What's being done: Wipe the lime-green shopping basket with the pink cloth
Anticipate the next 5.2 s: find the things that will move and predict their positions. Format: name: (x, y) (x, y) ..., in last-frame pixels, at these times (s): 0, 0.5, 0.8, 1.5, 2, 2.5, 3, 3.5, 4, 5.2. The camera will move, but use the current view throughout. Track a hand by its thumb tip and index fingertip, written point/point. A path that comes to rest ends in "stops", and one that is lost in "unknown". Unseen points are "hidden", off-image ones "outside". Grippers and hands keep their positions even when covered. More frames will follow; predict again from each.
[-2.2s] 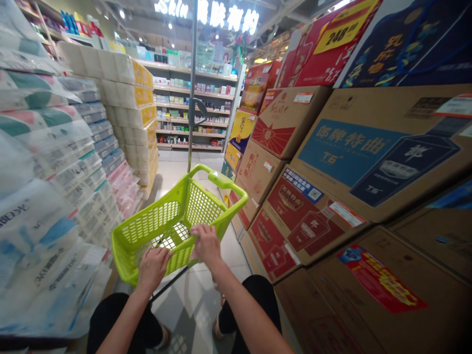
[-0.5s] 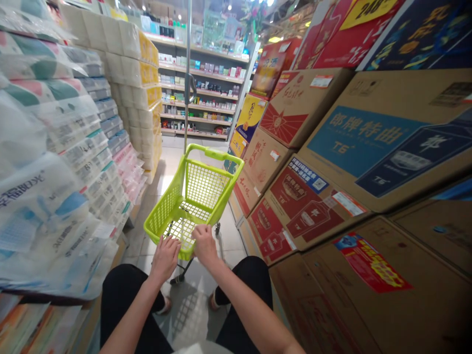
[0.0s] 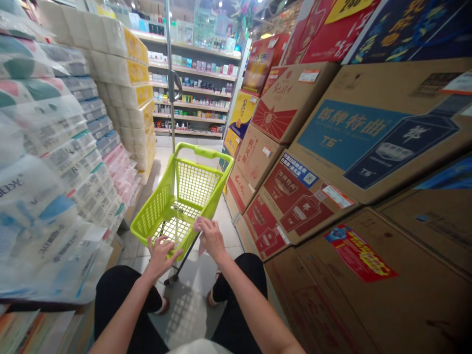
lime-green shopping basket cart: (181, 205) (173, 203) (168, 202) (169, 201) (171, 199) (171, 200) (169, 202) (170, 201) (170, 203) (177, 203)
pink cloth: (199, 229) (217, 213) (201, 213) (195, 225) (196, 216) (190, 227) (179, 231) (190, 221) (164, 240) (149, 270)
left hand: (178, 250)/(175, 254) (163, 219)/(168, 220) (182, 209)/(184, 208) (168, 197)/(183, 213) (163, 194)/(183, 214) (159, 195)/(178, 212) (163, 197)/(173, 206) (160, 197)/(172, 208) (155, 199)/(167, 209) (155, 207)/(164, 216)
right hand: (204, 234)/(196, 228) (222, 207)/(215, 201) (205, 208)/(201, 203) (201, 212)/(195, 208) (196, 212)/(192, 210) (190, 217)/(186, 215) (185, 222)/(181, 219) (186, 220)/(182, 217) (171, 231)/(166, 229) (156, 248)/(152, 246)

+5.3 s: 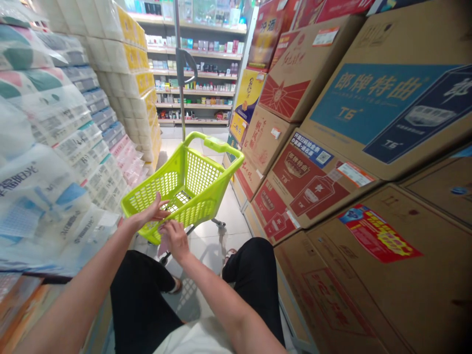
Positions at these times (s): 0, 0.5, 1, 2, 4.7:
lime-green shopping basket cart: (183, 189) (182, 187) (182, 190) (182, 187) (192, 186)
pink cloth: (163, 243) (167, 247) (178, 229) (205, 209) (206, 200)
left hand: (158, 193)/(168, 202) (155, 198)/(167, 207) (167, 193)/(177, 201) (197, 183)/(201, 190) (192, 220)/(191, 221)
right hand: (165, 230)/(161, 228) (167, 239)/(163, 238) (179, 224)/(177, 220) (208, 204)/(204, 200) (209, 197)/(205, 192)

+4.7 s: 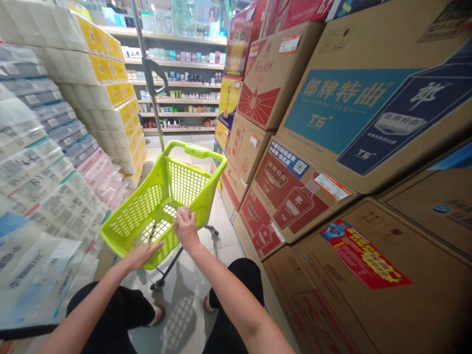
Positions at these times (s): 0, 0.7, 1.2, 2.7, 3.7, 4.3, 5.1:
lime-green shopping basket cart: (165, 205) (171, 204) (175, 202) (153, 202) (146, 207) (148, 201) (143, 199)
pink cloth: (179, 220) (183, 229) (189, 231) (210, 223) (204, 237) (195, 249) (191, 251)
left hand: (162, 246)/(164, 245) (171, 260)/(163, 257) (167, 247)/(163, 249) (175, 252)/(174, 240) (178, 252)/(175, 249) (171, 245)/(170, 242) (169, 242)/(168, 239)
right hand: (183, 216)/(178, 211) (182, 234)/(175, 229) (191, 232)/(185, 232) (208, 232)/(201, 229) (204, 239)/(198, 237) (200, 252)/(201, 236) (195, 247)/(203, 235)

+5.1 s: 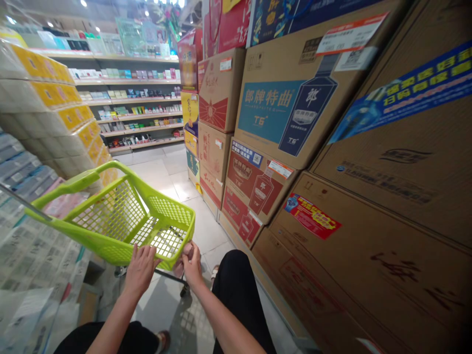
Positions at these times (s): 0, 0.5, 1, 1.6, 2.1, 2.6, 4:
lime-green shopping basket cart: (122, 221) (113, 225) (114, 228) (122, 221) (125, 217) (126, 220) (119, 223)
pink cloth: (182, 261) (181, 259) (185, 250) (187, 240) (189, 226) (190, 231) (183, 250)
left hand: (158, 257)/(156, 255) (178, 260)/(177, 253) (181, 250)/(180, 246) (179, 248)/(180, 240) (183, 247)/(182, 233) (183, 246)/(182, 233) (168, 254)/(168, 255)
right hand: (186, 255)/(191, 242) (187, 258)/(186, 243) (190, 246)/(188, 238) (191, 238)/(190, 227) (191, 231)/(189, 218) (191, 226)/(189, 218) (183, 254)/(185, 239)

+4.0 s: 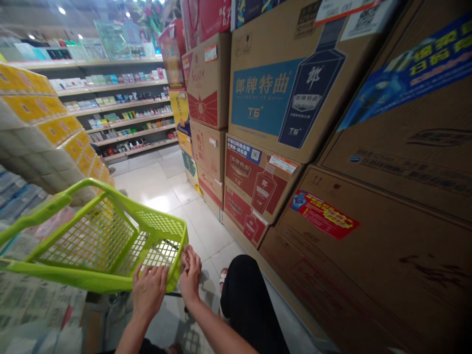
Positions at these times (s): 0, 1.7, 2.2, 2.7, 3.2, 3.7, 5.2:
lime-green shopping basket cart: (109, 242) (97, 254) (95, 254) (102, 253) (104, 258) (103, 274) (103, 274)
pink cloth: (184, 261) hidden hidden hidden (180, 269) (187, 253) (188, 254)
left hand: (167, 270)/(168, 269) (146, 288)/(148, 277) (150, 284)/(152, 277) (175, 267)/(173, 257) (127, 263)/(120, 271) (143, 272)/(137, 279) (151, 273)/(142, 279)

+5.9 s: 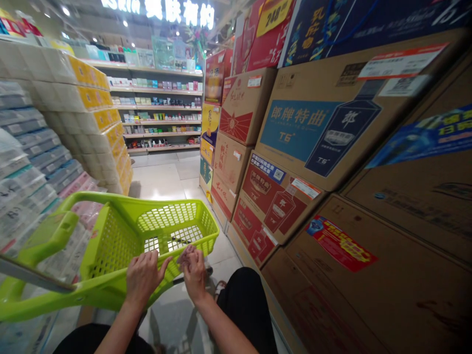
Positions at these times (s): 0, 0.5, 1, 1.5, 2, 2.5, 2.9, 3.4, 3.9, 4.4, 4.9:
lime-green shopping basket cart: (129, 246) (128, 244) (128, 246) (128, 244) (127, 244) (127, 243) (126, 244) (127, 243) (125, 245) (121, 246) (120, 250)
pink cloth: (185, 259) (195, 248) (192, 245) (193, 242) (177, 244) (195, 259) (186, 261) (174, 264) (170, 258) (167, 253) (163, 247)
left hand: (167, 259)/(157, 263) (165, 257)/(155, 261) (164, 256)/(155, 261) (162, 257)/(154, 260) (158, 259)/(152, 261) (157, 259)/(151, 262) (160, 258)/(152, 261) (157, 259)/(152, 261) (154, 261)/(151, 261) (134, 266)/(131, 266) (114, 276)/(121, 263)
right hand: (191, 259)/(188, 255) (202, 251)/(200, 242) (200, 247)/(196, 234) (196, 238)/(197, 238) (182, 245)/(180, 247) (171, 251)/(171, 250) (200, 241)/(196, 238) (179, 252)/(174, 245) (177, 250)/(173, 243) (186, 248)/(181, 241) (168, 253)/(164, 246)

